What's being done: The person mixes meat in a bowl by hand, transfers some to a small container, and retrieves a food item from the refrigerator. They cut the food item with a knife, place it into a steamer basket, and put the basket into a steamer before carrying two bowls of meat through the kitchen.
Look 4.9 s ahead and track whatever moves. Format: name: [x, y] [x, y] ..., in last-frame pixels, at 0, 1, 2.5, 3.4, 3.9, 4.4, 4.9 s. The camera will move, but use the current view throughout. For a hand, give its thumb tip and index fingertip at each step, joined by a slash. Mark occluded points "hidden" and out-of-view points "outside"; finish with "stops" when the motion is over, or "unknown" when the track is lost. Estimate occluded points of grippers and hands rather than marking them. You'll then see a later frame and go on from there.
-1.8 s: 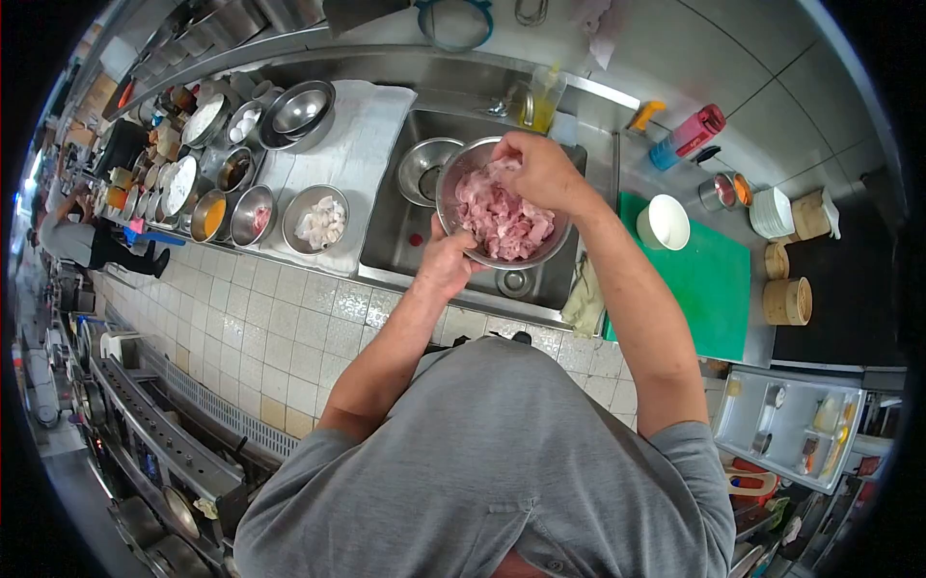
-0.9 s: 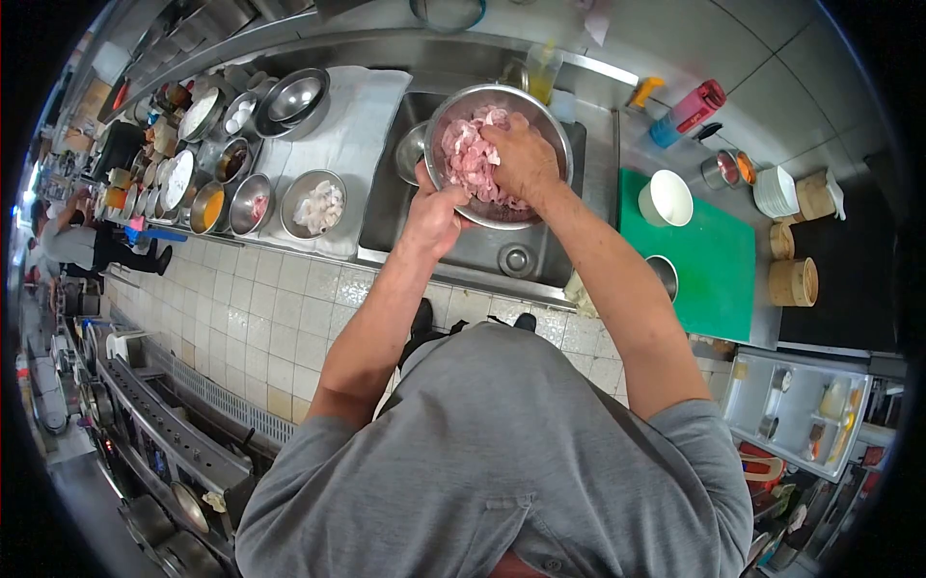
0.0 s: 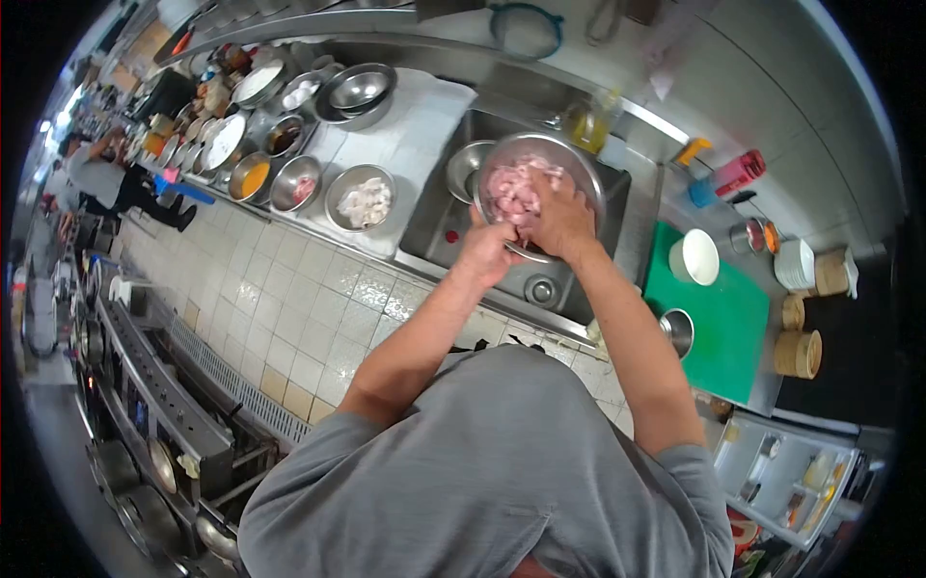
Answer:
large steel colander: [538, 195] [547, 198] [575, 217] [611, 264] [627, 268] [599, 256] [585, 245]
raw pink meat slices: [521, 195] [553, 201] [562, 216] [607, 267] [625, 269] [599, 256] [584, 245]
handful of raw meat: hidden hidden hidden [663, 255] [747, 307] [679, 333] [672, 334]
left hand: [512, 235]/[509, 203] [519, 229]/[525, 202] [538, 243]/[552, 220] [575, 277]/[590, 270] [592, 276]/[605, 270] [565, 270]/[580, 259] [550, 267]/[565, 251]
right hand: [540, 225]/[542, 175] [583, 170]/[573, 159] [574, 235]/[575, 183] [657, 271]/[664, 244] [743, 325]/[756, 298] [678, 338]/[677, 327] [620, 278]/[633, 259]

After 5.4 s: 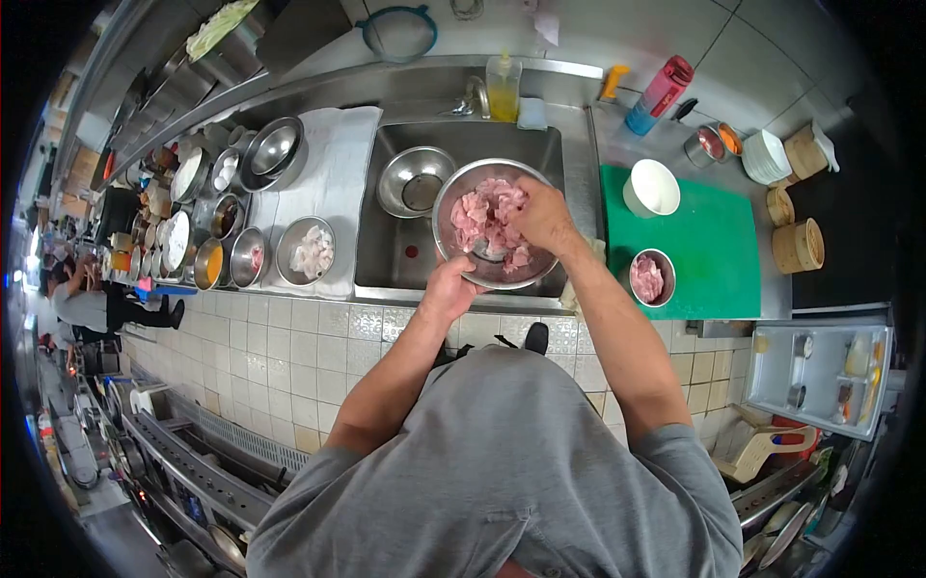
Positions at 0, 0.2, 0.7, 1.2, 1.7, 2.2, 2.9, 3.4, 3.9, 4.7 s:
large steel colander: [498, 224] [504, 224] [499, 216] [502, 220] [512, 216] [496, 222] [504, 218] [551, 220] [514, 222] [492, 226]
raw pink meat slices: [489, 221] [492, 224] [492, 216] [484, 217] [501, 219] [477, 215] [505, 215] [548, 222] [515, 221] [492, 224]
handful of raw meat: hidden hidden hidden hidden hidden hidden [527, 172] [671, 242] [656, 273] [655, 275]
left hand: [472, 264]/[484, 237] [473, 260]/[489, 236] [473, 254]/[486, 230] [475, 253]/[488, 232] [484, 253]/[502, 235] [471, 261]/[483, 237] [477, 253]/[498, 234] [511, 248]/[534, 235] [473, 255]/[496, 237] [453, 262]/[472, 242]
right hand: [515, 214]/[514, 193] [510, 203]/[502, 180] [508, 197]/[512, 181] [498, 235]/[495, 221] [505, 194]/[515, 192] [487, 256]/[468, 215] [519, 184]/[521, 171] [662, 245]/[667, 237] [669, 270]/[665, 266] [665, 271]/[668, 264]

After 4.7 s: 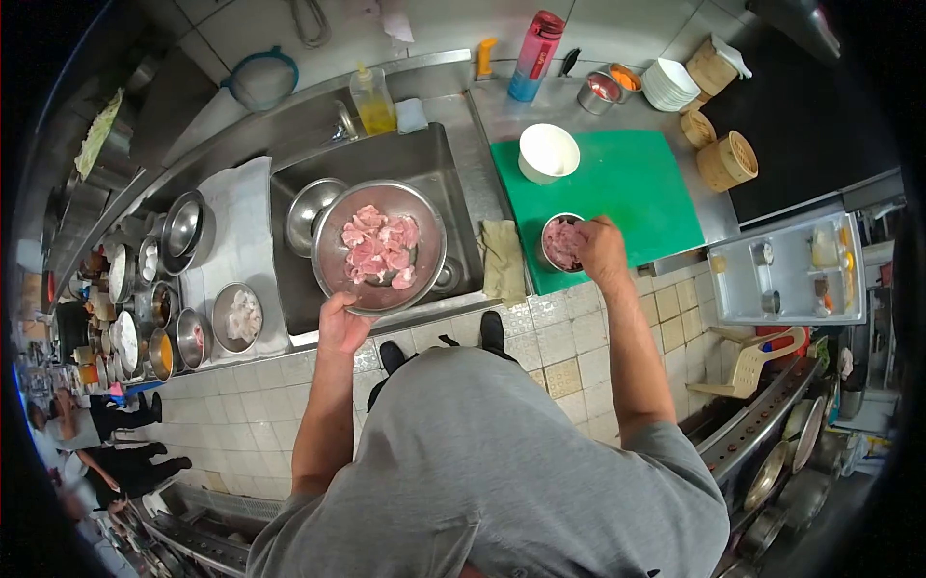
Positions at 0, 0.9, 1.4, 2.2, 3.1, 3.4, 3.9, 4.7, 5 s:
large steel colander: [379, 247] [400, 246] [401, 250] [420, 241] [207, 402] [223, 448] [220, 427] [208, 414] [198, 410]
raw pink meat slices: [379, 246] [384, 242] [384, 249] [399, 238] [206, 410] [227, 458] [217, 439] [211, 419] [189, 342]
left hand: [351, 295]/[366, 268] [368, 299]/[369, 262] [374, 299]/[379, 279] [383, 289]/[403, 270] [210, 454]/[198, 426] [228, 485]/[218, 474] [221, 470]/[211, 454] [207, 456]/[198, 446] [199, 450]/[194, 438]
right hand: [574, 234]/[576, 226] [394, 256]/[392, 227] [400, 291]/[387, 284] [561, 244]/[559, 227] [157, 382]/[162, 372] [185, 372]/[200, 379] [201, 456]/[188, 447] [195, 437]/[189, 434] [172, 362]/[165, 356]

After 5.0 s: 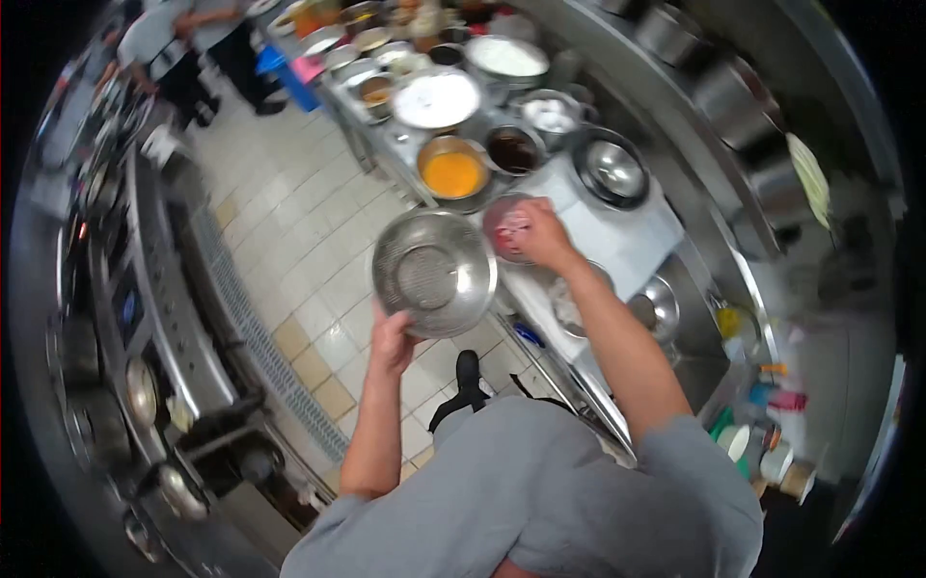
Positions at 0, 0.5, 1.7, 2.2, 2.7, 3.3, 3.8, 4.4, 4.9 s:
large steel colander: [434, 273] [615, 338] [636, 366] stops
left hand: [409, 321]/[399, 289] [601, 361]/[612, 353] [727, 320]/[721, 312] [712, 313]/[706, 304] [730, 356]/[726, 353] [708, 289]/[710, 303] [698, 312]/[696, 316] [705, 448]/[699, 450] [702, 462]/[697, 454]
right hand: [508, 232]/[510, 216] [676, 375]/[680, 369] [698, 432]/[692, 430] [726, 345]/[724, 343] [705, 377]/[700, 375] [630, 522]/[626, 520] [488, 573]/[481, 572] outside outside

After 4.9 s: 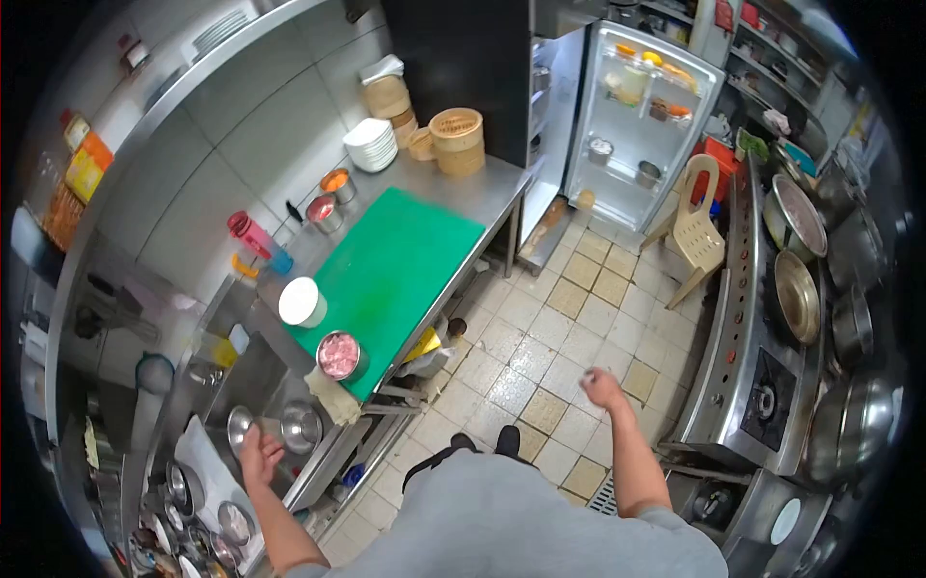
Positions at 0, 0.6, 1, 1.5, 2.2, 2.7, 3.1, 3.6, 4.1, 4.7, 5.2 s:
refrigerator door: [641, 127] [641, 127] [641, 127] [641, 127] [641, 127] [641, 127] [641, 127] [641, 127] [643, 108] stops
left hand: [261, 431]/[264, 430] [196, 476]/[184, 460] unknown
right hand: [583, 388]/[588, 380] [587, 462]/[588, 461] [521, 494]/[529, 488] outside outside [657, 505]/[660, 505] [742, 322]/[747, 326] [717, 133]/[717, 121] [698, 61]/[701, 58] stops

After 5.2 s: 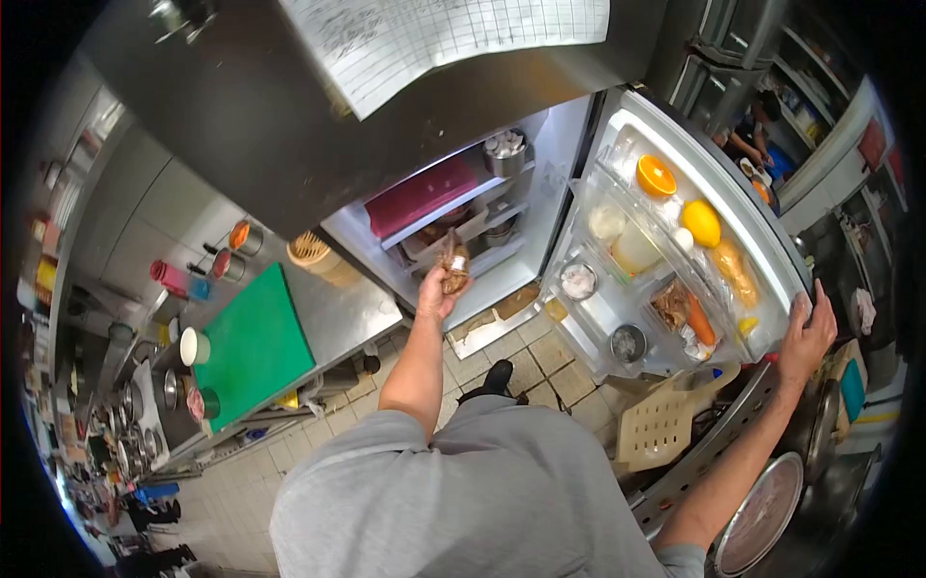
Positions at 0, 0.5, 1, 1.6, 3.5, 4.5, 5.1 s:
refrigerator door: [673, 253] [649, 261] [528, 274] hidden hidden hidden hidden
plastic-wrapped brown food: [454, 264] [368, 389] [251, 488] [212, 531] hidden [193, 427] [192, 432]
bamboo steamer basket: [311, 250] [311, 250] [311, 250] [278, 257] [243, 329] stops
black-handled knife: [191, 270] [191, 270] [191, 270] [191, 270] [191, 270] [201, 252] [181, 231]
left hand: [447, 273]/[453, 257] [356, 392]/[363, 363] [242, 489]/[242, 476] [217, 540]/[205, 528] unknown
right hand: [805, 300]/[820, 282] [810, 389]/[819, 367] [335, 506]/[326, 497] [272, 301]/[272, 289] unknown

